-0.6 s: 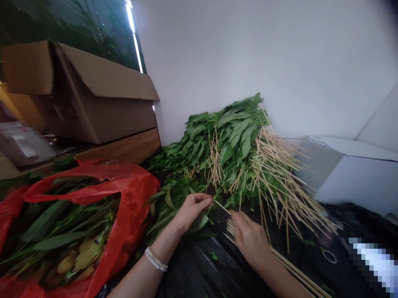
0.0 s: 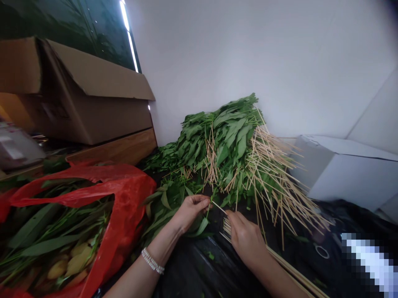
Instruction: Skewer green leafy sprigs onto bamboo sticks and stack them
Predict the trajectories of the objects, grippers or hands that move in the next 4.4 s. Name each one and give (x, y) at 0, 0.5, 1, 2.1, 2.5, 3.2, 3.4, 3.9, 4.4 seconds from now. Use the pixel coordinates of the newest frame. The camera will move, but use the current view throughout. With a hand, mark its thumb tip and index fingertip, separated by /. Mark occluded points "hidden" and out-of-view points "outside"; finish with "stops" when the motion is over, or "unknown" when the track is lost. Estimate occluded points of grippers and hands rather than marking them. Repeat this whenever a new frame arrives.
bamboo skewer: (223, 211) (223, 212) (230, 206) (228, 209) (225, 209) (225, 209) stops
sprig with long pointed leaf: (203, 223) (204, 225) (221, 236) (233, 243) (221, 240) (220, 240) stops
sprig with narrow leaf: hidden hidden hidden (202, 200) (204, 203) (205, 205) (206, 205) (206, 205) (210, 215)
left hand: (212, 201)/(212, 203) (214, 203)/(213, 204) (206, 193)/(209, 197) (207, 198)/(209, 195) (211, 199)/(209, 197) (212, 201)/(210, 200) (212, 202)/(211, 201) (209, 203)/(210, 202) (217, 211)/(218, 211)

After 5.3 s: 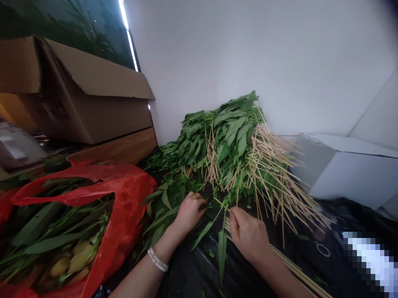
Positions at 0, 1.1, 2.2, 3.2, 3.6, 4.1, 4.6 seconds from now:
sprig with broad oval leaf: hidden (201, 196) (203, 205) (196, 215) (195, 216) (195, 217) (199, 220)
left hand: (207, 208)/(209, 205) (206, 195)/(204, 188) (208, 194)/(211, 190) (208, 196)/(208, 197) (209, 198)/(209, 197) (209, 197)/(210, 198) (210, 197)/(211, 200)
right hand: (235, 216)/(232, 220) (234, 216)/(230, 217) (233, 216)/(230, 218) (233, 217)/(225, 210) stops

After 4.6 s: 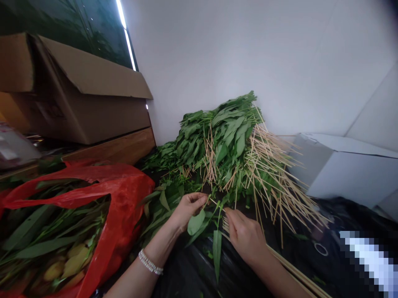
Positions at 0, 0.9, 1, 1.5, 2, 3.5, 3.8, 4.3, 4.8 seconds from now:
sprig with long pointed leaf: (217, 241) (216, 243) (215, 243) (224, 245) (220, 242) stops
sprig with narrow leaf: (201, 230) (203, 230) (203, 230) (204, 230) (196, 239) (194, 237) hidden hidden hidden
sprig with broad oval leaf: (197, 221) (205, 228) (206, 230) (225, 230) (205, 226) (204, 224) (203, 225) (202, 224) (208, 223)
small green sprig: hidden hidden hidden hidden (207, 197) (209, 199) (209, 199) (211, 200) (216, 205)
left hand: (209, 197)/(210, 200) (213, 204)/(211, 203) (215, 206)/(213, 206) (215, 217)/(218, 213) (208, 195)/(209, 195) (210, 199)/(210, 196) (213, 201)/(211, 198) (213, 201)/(211, 202) (205, 190)/(212, 202)
right hand: (232, 218)/(223, 210) (230, 219)/(221, 213) (229, 219)/(221, 212) (235, 214)/(232, 218) (232, 215)/(227, 216) (232, 216)/(225, 212) (231, 216)/(225, 213) (231, 216)/(224, 212) (234, 213)/(230, 214)

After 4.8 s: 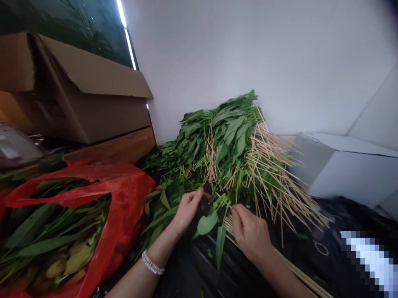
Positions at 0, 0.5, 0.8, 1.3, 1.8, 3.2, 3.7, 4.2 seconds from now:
sprig with broad oval leaf: (208, 222) (222, 224) (220, 223) (206, 225) stops
small green sprig: (216, 204) (225, 200) (225, 200) hidden hidden hidden hidden hidden
thin leafy sprig: hidden hidden (211, 202) (209, 197) (210, 196) (198, 194) (205, 194) (207, 199)
left hand: (206, 189)/(213, 201) (218, 220)/(218, 222) (213, 204)/(215, 201) (211, 198)/(214, 195) (212, 197)/(214, 195) (211, 197)/(211, 192) (209, 194)/(210, 194) (209, 195)/(206, 188)
right hand: (235, 212)/(231, 213) (241, 209)/(238, 211) (239, 210)/(237, 211) (232, 214)/(231, 221) stops

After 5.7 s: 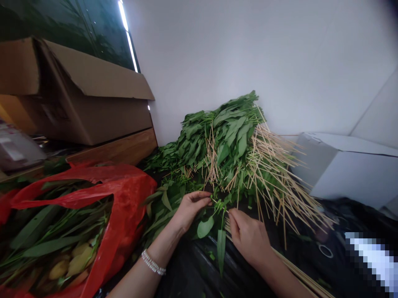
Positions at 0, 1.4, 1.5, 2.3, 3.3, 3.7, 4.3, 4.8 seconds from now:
bamboo skewer: (227, 212) (225, 214) (225, 214) (223, 217) (265, 198) (259, 199) (231, 209) (228, 210)
sprig with long pointed leaf: (221, 240) (220, 243) (220, 243) (217, 247) (246, 228) (237, 228) (223, 239) (222, 239)
sprig with broad oval leaf: (206, 226) (204, 228) (205, 227) (208, 232) (242, 196) (237, 198) (214, 226) (212, 230)
thin leafy sprig: (207, 205) (204, 214) (204, 214) (211, 209) hidden hidden hidden hidden
left hand: (212, 199)/(211, 195) (214, 204)/(214, 203) (215, 204)/(214, 203) (223, 218)/(221, 215) (202, 194)/(205, 194) (209, 210)/(213, 209) (213, 208)/(216, 195) (210, 198)/(210, 198)
right hand: (232, 217)/(229, 221) (233, 219)/(226, 220) (232, 220)/(226, 221) (228, 221)/(225, 228) (263, 205)/(259, 207) (256, 207)/(253, 210) (235, 215)/(234, 220) (234, 217)/(232, 224)

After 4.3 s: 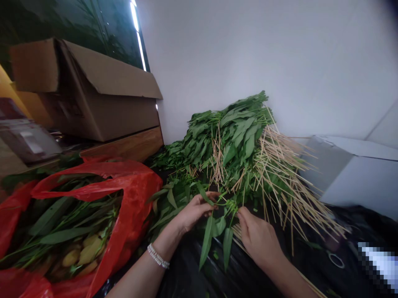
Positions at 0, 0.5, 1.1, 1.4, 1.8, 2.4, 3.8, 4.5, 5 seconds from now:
bamboo skewer: (237, 210) (234, 211) (234, 213) (233, 212) (234, 213) (233, 214) (228, 214) (228, 214) (259, 208)
sprig with long pointed leaf: (228, 239) (227, 239) (228, 239) (227, 240) (227, 240) (227, 242) (215, 238) (220, 247) (238, 234)
sprig with broad oval leaf: (220, 226) (217, 230) (216, 230) (214, 229) (215, 229) (215, 230) (209, 230) (210, 233) (221, 220)
sprig with slender leaves: (209, 219) (206, 222) (205, 223) (204, 216) (205, 216) (208, 215) (200, 228) (200, 233) (216, 209)
left hand: (218, 207)/(222, 195) (216, 198)/(216, 197) (219, 201)/(219, 197) (215, 197)/(213, 193) (220, 201)/(218, 199) (221, 204)/(219, 203) (221, 204)/(221, 206) (220, 201)/(220, 205) (198, 182)/(205, 187)
right hand: (241, 216)/(239, 221) (240, 219)/(237, 225) (240, 219)/(237, 225) (239, 219)/(236, 225) (239, 219)/(236, 224) (239, 220)/(236, 225) (239, 224)/(233, 228) (238, 223)/(227, 220) (260, 213)/(257, 222)

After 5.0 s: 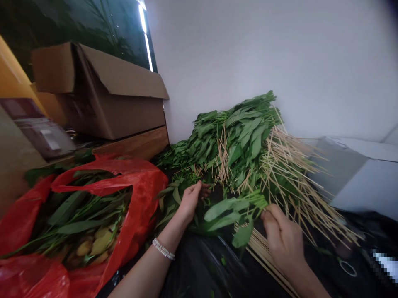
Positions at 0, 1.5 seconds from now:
bamboo skewer: (265, 209) (238, 214)
sprig with long pointed leaf: (243, 233) (231, 245)
sprig with broad oval leaf: (226, 219) (219, 230)
sprig with slender leaves: (221, 209) (208, 216)
left hand: (204, 181)/(210, 186) (217, 193)/(218, 191)
right hand: (266, 214)/(263, 223) (243, 220)/(240, 225)

